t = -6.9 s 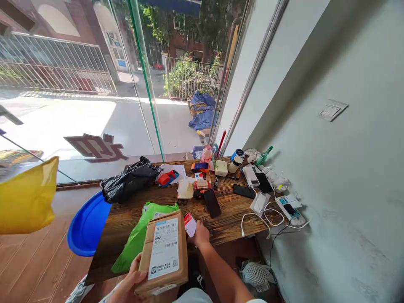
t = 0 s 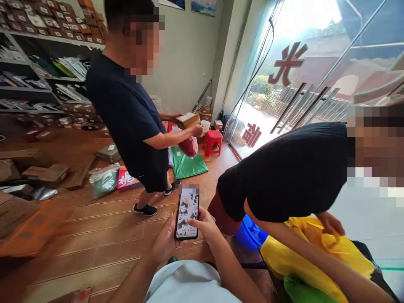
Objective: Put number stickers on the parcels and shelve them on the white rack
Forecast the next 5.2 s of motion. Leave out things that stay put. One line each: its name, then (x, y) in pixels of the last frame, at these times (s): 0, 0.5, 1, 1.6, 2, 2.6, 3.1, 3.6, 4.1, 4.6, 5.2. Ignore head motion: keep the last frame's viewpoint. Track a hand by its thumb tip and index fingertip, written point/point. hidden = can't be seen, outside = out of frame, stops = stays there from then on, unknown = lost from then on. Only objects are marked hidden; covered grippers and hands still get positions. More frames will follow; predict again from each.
smartphone: (187, 213) (162, 200) (160, 198) (153, 197) (153, 198) (151, 198) (152, 200) stops
left hand: (176, 211)/(185, 205) (149, 199)/(158, 195) (148, 200)/(154, 193) (141, 200)/(149, 193) (143, 201)/(150, 195) (140, 201)/(149, 194) (139, 201)/(147, 194) (140, 202)/(149, 195) (147, 211)/(150, 196) (148, 215)/(151, 196) (142, 210)/(148, 194)
right hand: (187, 222)/(189, 207) (163, 206)/(163, 197) (164, 204)/(162, 193) (146, 220)/(158, 190) (149, 209)/(158, 192) (152, 205)/(161, 187) (151, 210)/(166, 185) (153, 207)/(155, 196) (155, 214)/(157, 197) (158, 204)/(158, 193) (159, 219)/(155, 202)

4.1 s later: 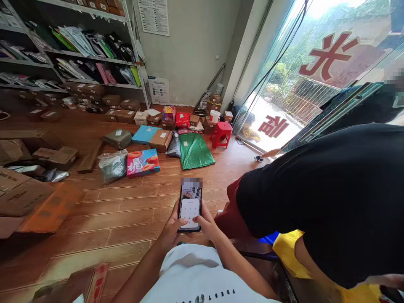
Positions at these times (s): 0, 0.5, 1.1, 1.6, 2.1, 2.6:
left hand: (189, 218)/(182, 197) (190, 222)/(184, 198) (183, 217)/(181, 196) (187, 230)/(182, 195) (188, 218)/(182, 196) (184, 217)/(183, 193)
right hand: (195, 220)/(192, 201) (198, 210)/(193, 197) (205, 230)/(198, 209) (207, 228)/(200, 210) (205, 223)/(199, 208) (198, 221)/(199, 199)

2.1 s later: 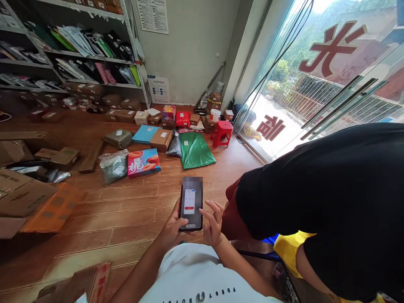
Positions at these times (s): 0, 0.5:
right hand: (206, 225)/(200, 210) (199, 223)/(199, 200)

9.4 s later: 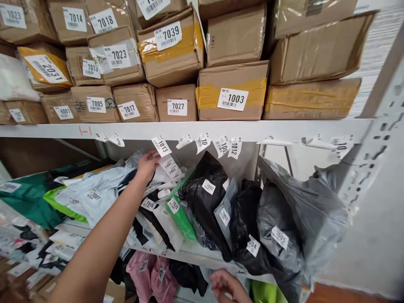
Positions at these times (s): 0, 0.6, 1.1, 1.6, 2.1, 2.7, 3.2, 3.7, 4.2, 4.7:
strip of white number stickers: (169, 169) (128, 203) (92, 264) outside outside outside outside outside outside outside
left hand: (162, 155)/(160, 151) (96, 240)/(88, 238) outside/(1, 264) outside unknown
right hand: (214, 291)/(211, 284) (150, 213)/(148, 211) (126, 237)/(135, 231) (134, 241)/(143, 234) (138, 233)/(150, 215) (96, 247)/(110, 229) (47, 296)/(70, 271) outside outside outside

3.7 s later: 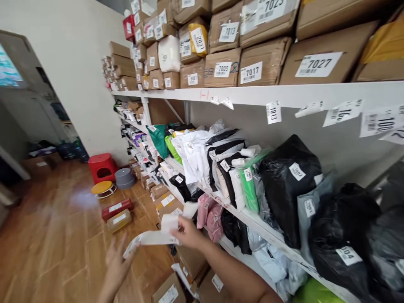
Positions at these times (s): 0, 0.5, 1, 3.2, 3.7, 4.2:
strip of white number stickers: (159, 236) (191, 228) (175, 243) hidden hidden (282, 276)
left hand: (143, 245)/(141, 237) (194, 236)/(193, 242) (173, 235)/(176, 237) (267, 235)/(264, 230) unknown
right hand: (171, 231)/(170, 226) (199, 215)/(201, 217) (176, 235)/(178, 230) unknown

